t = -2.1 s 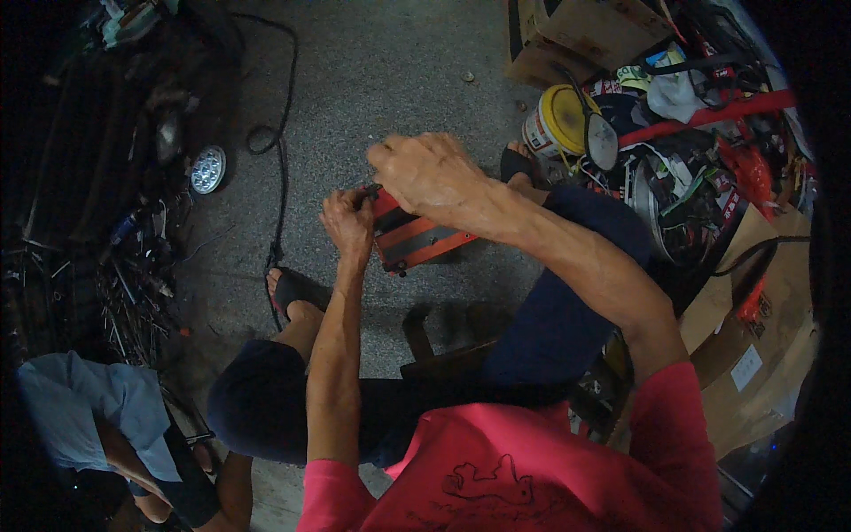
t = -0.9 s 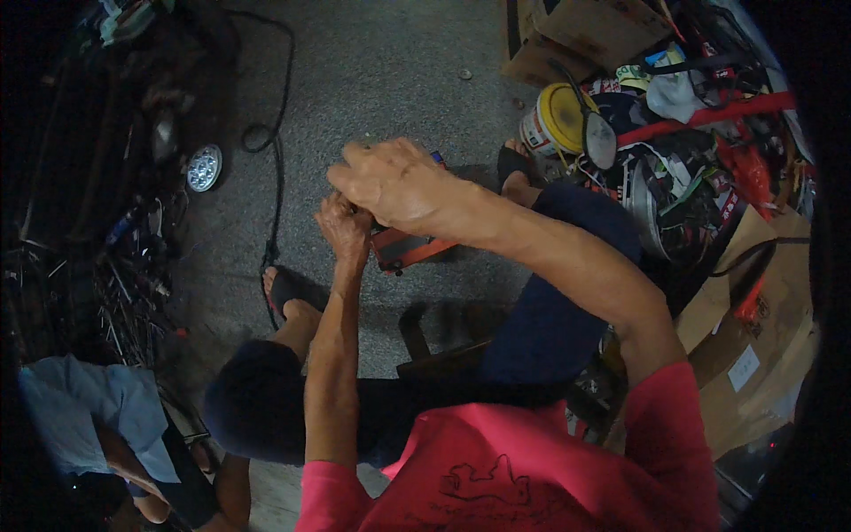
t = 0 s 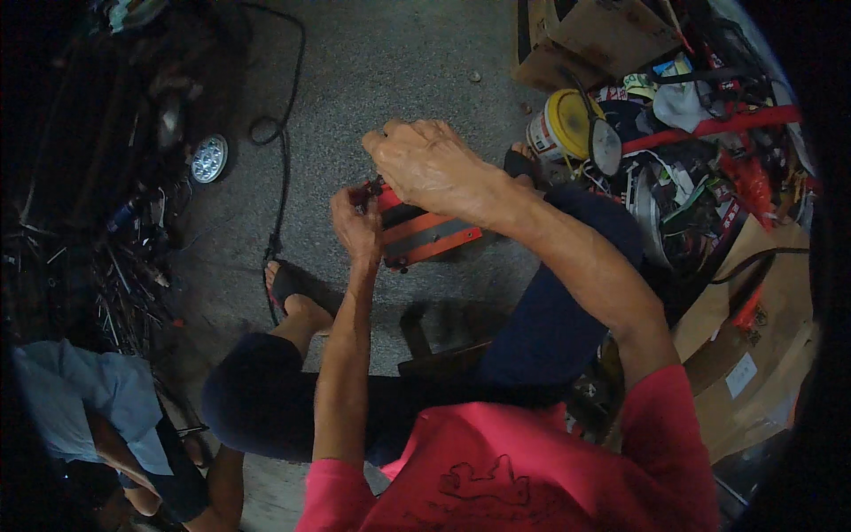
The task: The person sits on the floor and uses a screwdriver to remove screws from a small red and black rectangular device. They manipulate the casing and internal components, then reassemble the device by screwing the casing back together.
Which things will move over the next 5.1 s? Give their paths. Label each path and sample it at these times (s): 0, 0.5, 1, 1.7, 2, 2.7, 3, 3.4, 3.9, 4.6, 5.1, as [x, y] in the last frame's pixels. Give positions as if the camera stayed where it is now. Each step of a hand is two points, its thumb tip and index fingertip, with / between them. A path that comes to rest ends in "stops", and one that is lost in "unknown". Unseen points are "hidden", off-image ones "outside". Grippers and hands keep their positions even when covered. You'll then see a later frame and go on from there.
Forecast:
left hand: [371, 196]/[359, 192] [370, 194]/[356, 206] [367, 194]/[352, 198] [369, 195]/[364, 188] [369, 194]/[366, 188] [373, 199]/[354, 203] [380, 204]/[367, 212] [379, 206]/[366, 216] stops
right hand: [385, 166]/[383, 148] [387, 169]/[394, 155] [387, 172]/[393, 155] [381, 184]/[372, 169] [372, 176]/[376, 159] [334, 157]/[350, 143] [352, 173]/[364, 161] [358, 184]/[368, 161] [361, 174]/[362, 152] [359, 177]/[362, 154] [368, 166]/[370, 149]

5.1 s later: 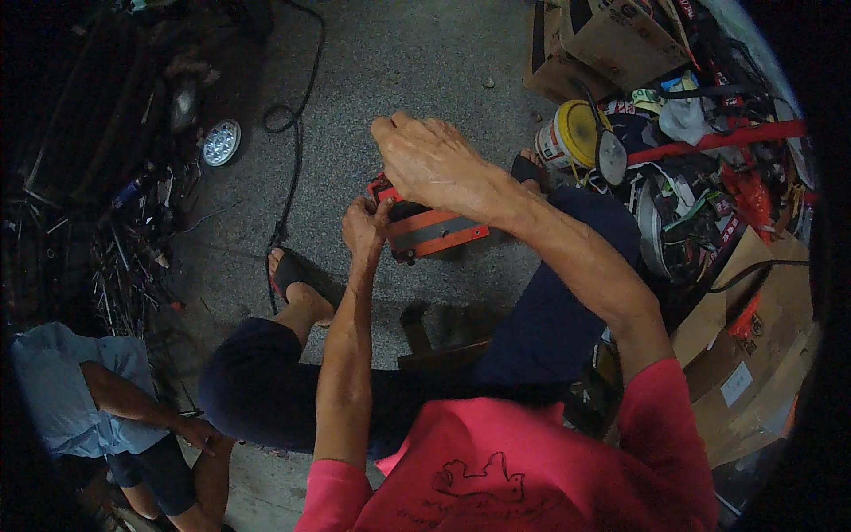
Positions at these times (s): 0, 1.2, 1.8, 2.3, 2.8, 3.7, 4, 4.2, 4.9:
left hand: [390, 199]/[373, 213] [385, 197]/[370, 207] [373, 192]/[365, 193] [375, 190]/[368, 183] [372, 187]/[373, 188] [372, 185]/[371, 189] [369, 185]/[368, 188] [366, 190]/[361, 191] [381, 186]/[376, 179]

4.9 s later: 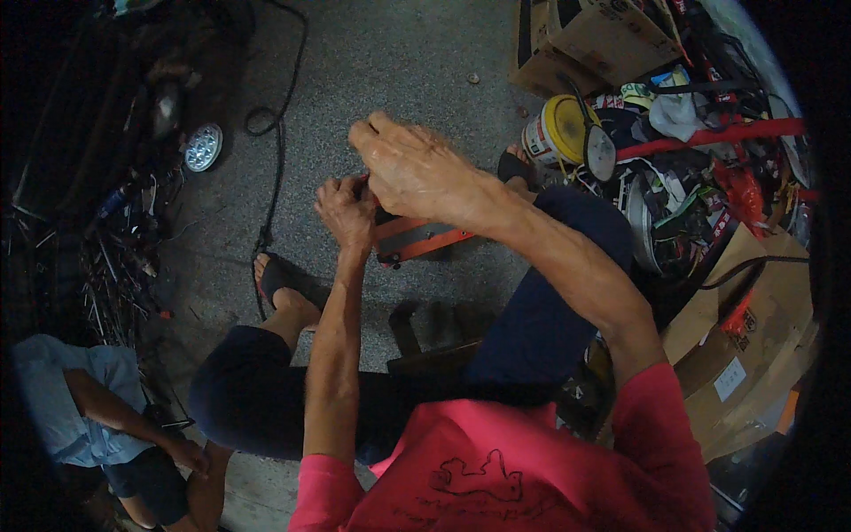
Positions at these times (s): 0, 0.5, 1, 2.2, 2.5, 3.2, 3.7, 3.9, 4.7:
red-handled screwdriver: hidden hidden hidden [424, 150] [434, 151] [426, 174] [428, 259] [427, 259] [431, 253]
left hand: [365, 188]/[359, 181] [366, 190]/[361, 180] [365, 187]/[362, 178] [396, 193]/[392, 181] [400, 190]/[397, 178] [361, 241]/[354, 239] [387, 256]/[372, 251] [389, 260]/[373, 251] [393, 262]/[390, 254]
right hand: [367, 168]/[372, 143] [375, 169]/[377, 146] [380, 167]/[376, 150] [432, 119]/[447, 116] [440, 129]/[452, 120] [434, 159]/[453, 149] [437, 262]/[448, 248] [437, 262]/[446, 249] [441, 254]/[452, 242]

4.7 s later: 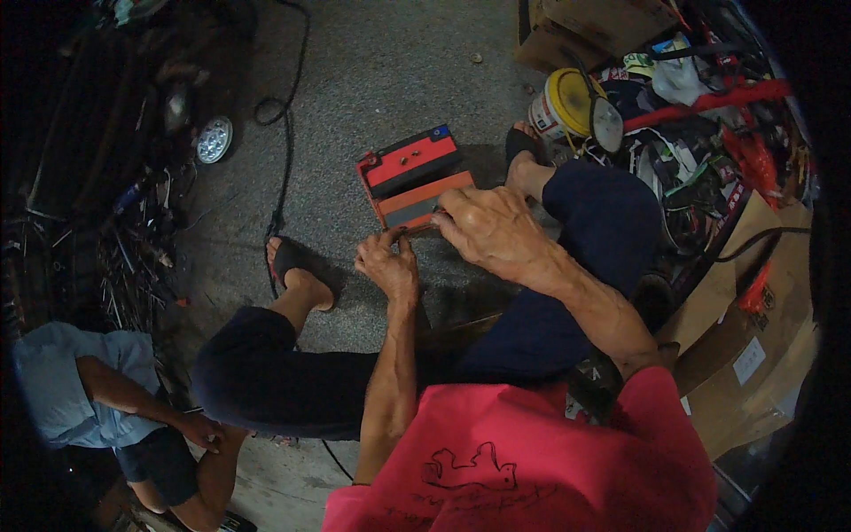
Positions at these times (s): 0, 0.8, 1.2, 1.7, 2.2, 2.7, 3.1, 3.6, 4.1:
red-handled screwdriver: [431, 221] hidden hidden hidden hidden [389, 244] [391, 240] hidden hidden
left hand: [401, 238]/[398, 231] [402, 237]/[397, 231] [409, 234]/[396, 230] [408, 230]/[392, 231] [405, 234]/[391, 233] [401, 233]/[393, 232] [361, 229]/[364, 234] [251, 403]/[252, 353] [231, 248]/[216, 210]
right hand: [441, 222]/[452, 209] [422, 238]/[433, 229] [376, 228]/[391, 219] [361, 231]/[387, 238] [399, 257]/[397, 242] [410, 254]/[408, 236] [402, 246]/[402, 228] [401, 251]/[407, 228] [415, 241]/[409, 224]

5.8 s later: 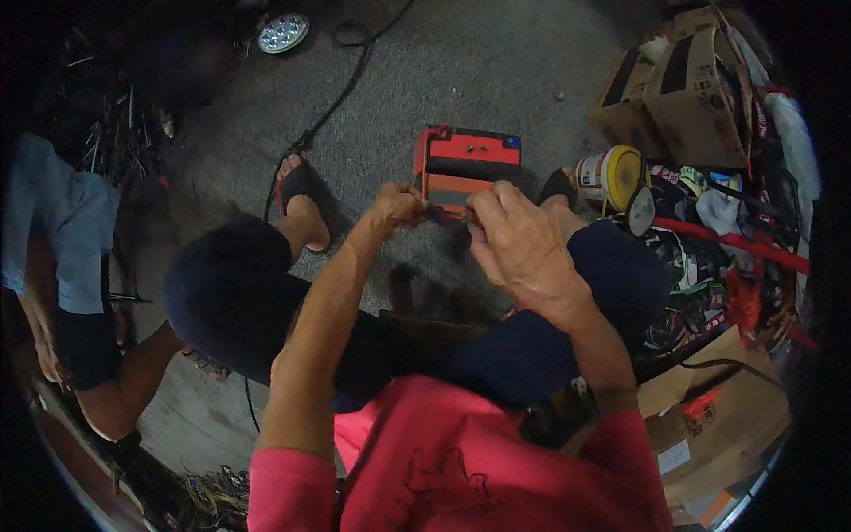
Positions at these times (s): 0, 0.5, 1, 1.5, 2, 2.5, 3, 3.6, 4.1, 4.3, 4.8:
right hand: [466, 227]/[483, 213] [474, 225]/[485, 210] [479, 231]/[487, 210] [467, 229]/[479, 205] [470, 220]/[484, 204] [480, 228]/[490, 210] [475, 227]/[487, 207] [479, 222]/[489, 208] [492, 222]/[498, 204] [479, 216]/[491, 204] [484, 216]/[494, 200]

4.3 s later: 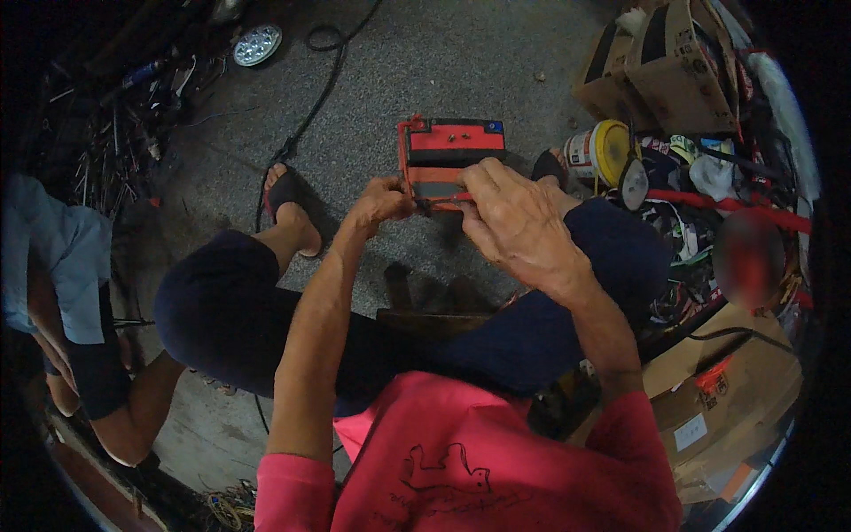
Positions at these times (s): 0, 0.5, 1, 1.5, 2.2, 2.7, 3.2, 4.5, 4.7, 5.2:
red-handled screwdriver: [460, 198] [464, 194] [477, 189] [565, 168] [572, 228] [568, 238] [567, 232] [556, 218] stops
short red battery jumper wire: [404, 158] [403, 158] [405, 158] [445, 138] [463, 165] [467, 186] [466, 175] [460, 167] [460, 167] [467, 161]
left hand: [413, 202]/[410, 197] [410, 203]/[411, 196] [411, 203]/[411, 198] [458, 188]/[456, 177] [483, 213]/[478, 206] [469, 234]/[471, 226] [477, 221]/[476, 213] [473, 213]/[469, 207] [472, 210]/[465, 204] [476, 208]/[466, 197]
right hand: [463, 203]/[474, 188] [469, 201]/[477, 185] [480, 194]/[491, 176] [559, 171]/[574, 161] [571, 234]/[585, 225] [564, 234]/[578, 235] [563, 232]/[576, 234] [554, 230]/[566, 218] [556, 221]/[569, 217] [552, 217]/[568, 207]

